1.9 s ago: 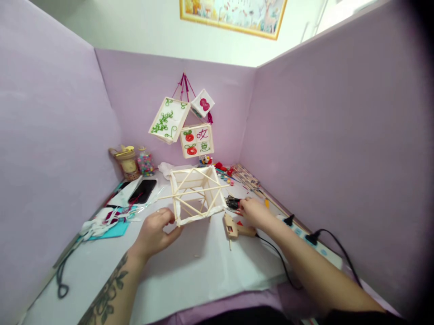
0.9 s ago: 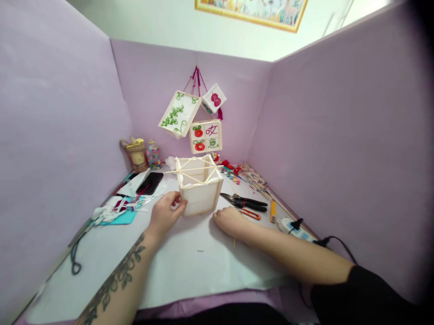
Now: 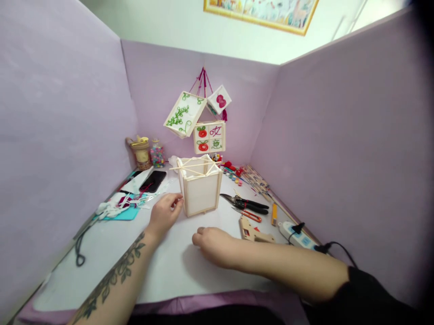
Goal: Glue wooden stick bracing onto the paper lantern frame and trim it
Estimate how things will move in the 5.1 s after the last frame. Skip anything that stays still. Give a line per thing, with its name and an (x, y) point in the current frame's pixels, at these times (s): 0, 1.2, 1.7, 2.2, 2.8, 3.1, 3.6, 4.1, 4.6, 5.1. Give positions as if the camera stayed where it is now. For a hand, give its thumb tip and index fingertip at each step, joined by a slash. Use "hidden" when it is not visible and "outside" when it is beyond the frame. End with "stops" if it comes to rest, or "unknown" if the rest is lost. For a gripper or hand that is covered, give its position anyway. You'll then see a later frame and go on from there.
paper lantern with wooden stick frame: (200, 185) (198, 183) (197, 182) (199, 183) (197, 186) (197, 187) (209, 200) (216, 217) (219, 221) (218, 221)
black pruning shears: (243, 204) (243, 204) (243, 204) (243, 204) (242, 202) (256, 193) (274, 215) (294, 247) (307, 254) (309, 254)
left hand: (181, 200)/(183, 198) (190, 201)/(182, 194) (190, 200)/(183, 196) (191, 198)/(184, 194) (182, 191)/(179, 188) (182, 195)/(180, 195) (192, 227)/(189, 233) (211, 248)/(212, 248) (216, 255)/(218, 253) (211, 255)/(217, 256)
right hand: (206, 247)/(200, 246) (344, 312)/(332, 312) unknown

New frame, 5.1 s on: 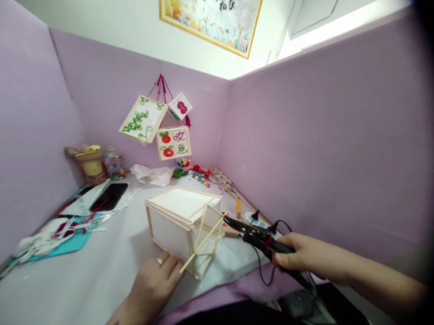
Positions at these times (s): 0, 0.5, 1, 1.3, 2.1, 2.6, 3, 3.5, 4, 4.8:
paper lantern with wooden stick frame: (185, 228) (186, 230) (180, 227) (176, 217) (174, 212) (173, 210) (172, 209) (172, 208) (173, 210) (172, 213)
black pruning shears: (258, 238) (262, 236) (265, 211) (240, 215) (234, 226) (231, 227) (231, 227) (231, 228) (230, 227) (229, 231)
left hand: (178, 266)/(185, 265) (179, 269)/(184, 268) (170, 258)/(172, 261) (158, 249)/(157, 250) (152, 247)/(150, 247) (151, 246)/(145, 242) (151, 242)/(154, 236) (153, 240)/(157, 248) (36, 232)/(39, 248) (142, 197)/(150, 185)
right hand: (271, 262)/(281, 266) (273, 251)/(270, 245) (258, 228)/(269, 237) (229, 232)/(224, 231) (215, 242)/(212, 247) (213, 241)/(209, 246) (212, 240)/(210, 247) (212, 242)/(210, 248) (212, 241)/(209, 248) (212, 247)/(208, 252)

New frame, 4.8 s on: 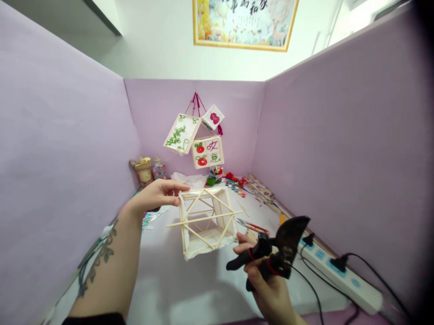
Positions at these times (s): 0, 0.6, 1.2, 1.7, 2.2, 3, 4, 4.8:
black pruning shears: (273, 254) (286, 249) (216, 288) (213, 290) stops
right hand: (251, 268)/(247, 272) (265, 259)/(261, 260) (224, 314)/(234, 294) (229, 277)/(233, 278) (242, 233)/(243, 245) (253, 239)/(258, 243) (225, 268)/(220, 275) (223, 245)/(223, 247)

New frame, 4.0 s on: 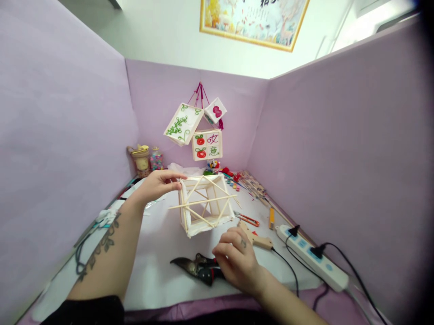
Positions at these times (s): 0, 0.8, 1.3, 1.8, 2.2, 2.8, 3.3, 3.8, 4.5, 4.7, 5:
paper lantern with wooden stick frame: (206, 205) (206, 204) (205, 205) (206, 204) (206, 204) (205, 205) (206, 206) (208, 208) (226, 220) (229, 223) (229, 227)
black pruning shears: (205, 269) (205, 269) (205, 269) (205, 269) (205, 269) (207, 270) (230, 269) (273, 231) (293, 253) (297, 258) (299, 256)
left hand: (183, 185)/(185, 179) (183, 186)/(186, 179) (183, 185)/(185, 180) (183, 185)/(185, 179) (184, 185)/(185, 179) (183, 185)/(186, 179) (184, 185)/(187, 179) (188, 188)/(190, 183) (215, 208)/(221, 202) (220, 211)/(227, 206) (228, 219)/(234, 213)
right hand: (220, 249)/(216, 254) (219, 229)/(220, 230) (230, 268)/(223, 272) (231, 261)/(231, 263) (245, 237)/(238, 239) (221, 284)/(221, 272) (245, 276)/(249, 273) (264, 246)/(260, 251) unknown

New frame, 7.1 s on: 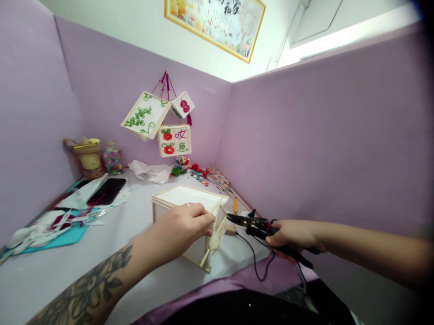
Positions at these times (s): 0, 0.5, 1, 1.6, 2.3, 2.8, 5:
paper lantern with wooden stick frame: (191, 226) (190, 226) (188, 215) (172, 196) (173, 198) (173, 197) (166, 193)
black pruning shears: (259, 227) (258, 228) (258, 205) (184, 267) stops
left hand: (211, 226)/(212, 225) (211, 228)/(211, 227) (186, 201)/(188, 198) (149, 179)/(149, 177) (148, 180)/(148, 177) (149, 180)/(148, 177) (147, 175)/(142, 171)
right hand: (265, 244)/(273, 245) (263, 243)/(273, 244) (254, 214)/(264, 222) (194, 274)/(189, 253) (200, 187)/(197, 189) (197, 186)/(197, 190) unknown

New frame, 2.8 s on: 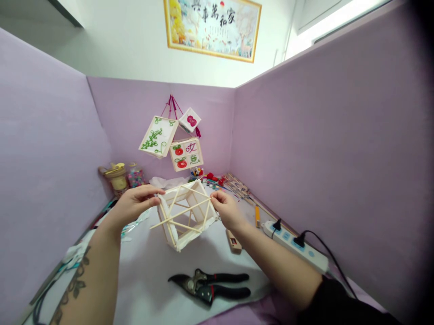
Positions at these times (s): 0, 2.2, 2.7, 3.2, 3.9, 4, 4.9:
paper lantern with wooden stick frame: (186, 213) (181, 209) (182, 207) (185, 209) (185, 204) (183, 204) (175, 227)
left hand: (162, 198)/(163, 195) (161, 194)/(158, 190) (160, 194)/(158, 190) (159, 195)/(161, 191) (160, 207)/(159, 198) (161, 215)/(157, 204) (148, 205)/(155, 198)

